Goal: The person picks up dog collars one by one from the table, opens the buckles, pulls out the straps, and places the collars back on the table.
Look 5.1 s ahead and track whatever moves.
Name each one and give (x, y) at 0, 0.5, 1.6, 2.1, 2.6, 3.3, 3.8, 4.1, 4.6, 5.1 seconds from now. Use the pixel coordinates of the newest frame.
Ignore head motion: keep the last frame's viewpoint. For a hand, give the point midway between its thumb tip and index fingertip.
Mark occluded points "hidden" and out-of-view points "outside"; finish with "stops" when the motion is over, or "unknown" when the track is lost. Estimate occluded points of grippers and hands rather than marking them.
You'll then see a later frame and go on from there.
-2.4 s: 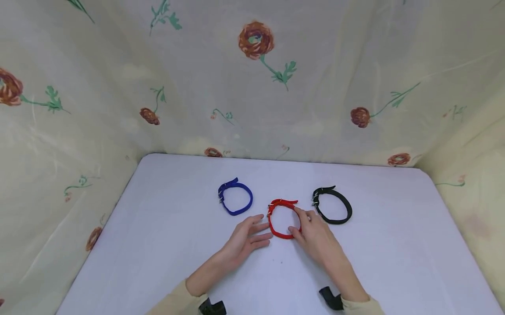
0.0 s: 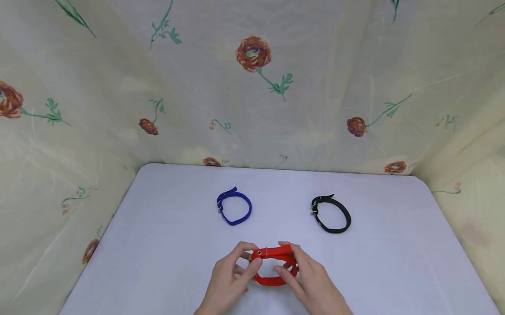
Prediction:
red dog collar: (275, 264) (276, 268) (278, 276) stops
left hand: (271, 246) (276, 253) (271, 251) (275, 258) (275, 257) (276, 258) (277, 256) (268, 249) (261, 244) (253, 242)
right hand: (283, 250) (280, 253) (279, 255) (275, 259) (276, 259) (276, 260) (277, 258) (279, 256) stops

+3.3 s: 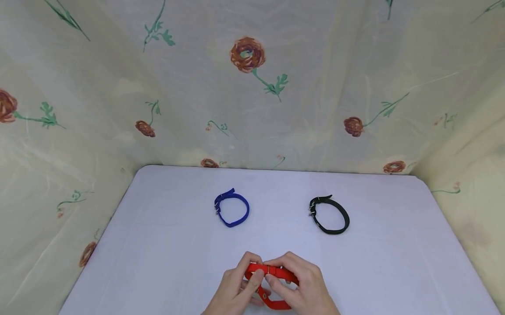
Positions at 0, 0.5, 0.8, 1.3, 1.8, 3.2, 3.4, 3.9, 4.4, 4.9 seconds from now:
red dog collar: (273, 283) (273, 282) (275, 283) (274, 280) (272, 282) (261, 281) stops
left hand: (273, 259) (273, 258) (264, 251) (258, 246) (250, 244) (268, 263) (269, 265) (272, 270) (273, 268) (273, 265)

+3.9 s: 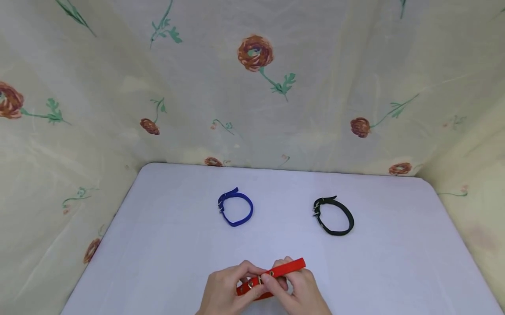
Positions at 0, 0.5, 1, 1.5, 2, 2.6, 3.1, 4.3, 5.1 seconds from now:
left hand: (276, 270) (278, 269) (278, 266) (272, 260) (272, 258) (273, 258) (273, 258) (276, 261) (276, 271)
right hand: (277, 270) (278, 265) (276, 264) (275, 259) (273, 258) (271, 263) (281, 263) (285, 259) (288, 258)

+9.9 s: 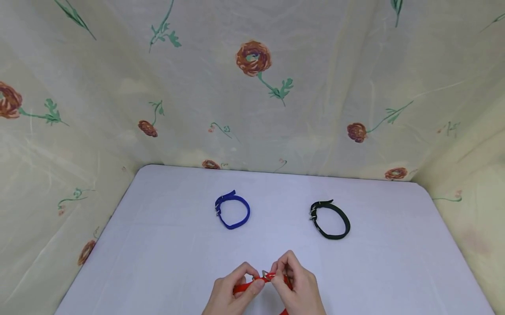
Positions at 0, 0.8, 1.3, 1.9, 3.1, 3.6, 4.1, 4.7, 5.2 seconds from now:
red dog collar: (264, 290) (264, 290) (271, 300) (269, 309) (271, 249) stops
left hand: (272, 269) (268, 273) (260, 263) (234, 243) (206, 238) (213, 236) (214, 238) (211, 236) (210, 234)
right hand: (284, 264) (285, 263) (296, 255) (310, 232) (349, 232) (345, 239) (346, 243) stops

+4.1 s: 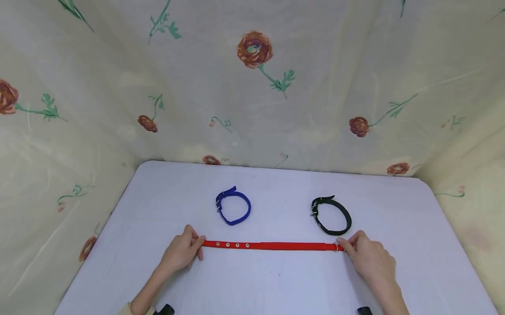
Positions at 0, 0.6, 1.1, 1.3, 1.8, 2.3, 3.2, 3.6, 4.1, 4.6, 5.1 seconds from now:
blue dog collar: (234, 206) (234, 206) (234, 206) (234, 206) (234, 206) (234, 206) (233, 208) (235, 210) (240, 223) (246, 248) (253, 265)
left hand: (215, 234) (212, 233) (211, 230) (213, 226) (221, 203) (223, 200) (229, 200) (228, 203) (233, 213) (241, 229) (246, 242)
right hand: (348, 238) (348, 239) (351, 238) (349, 230) (309, 206) (271, 197) (255, 202) (256, 203) (262, 215) (268, 240) (273, 260)

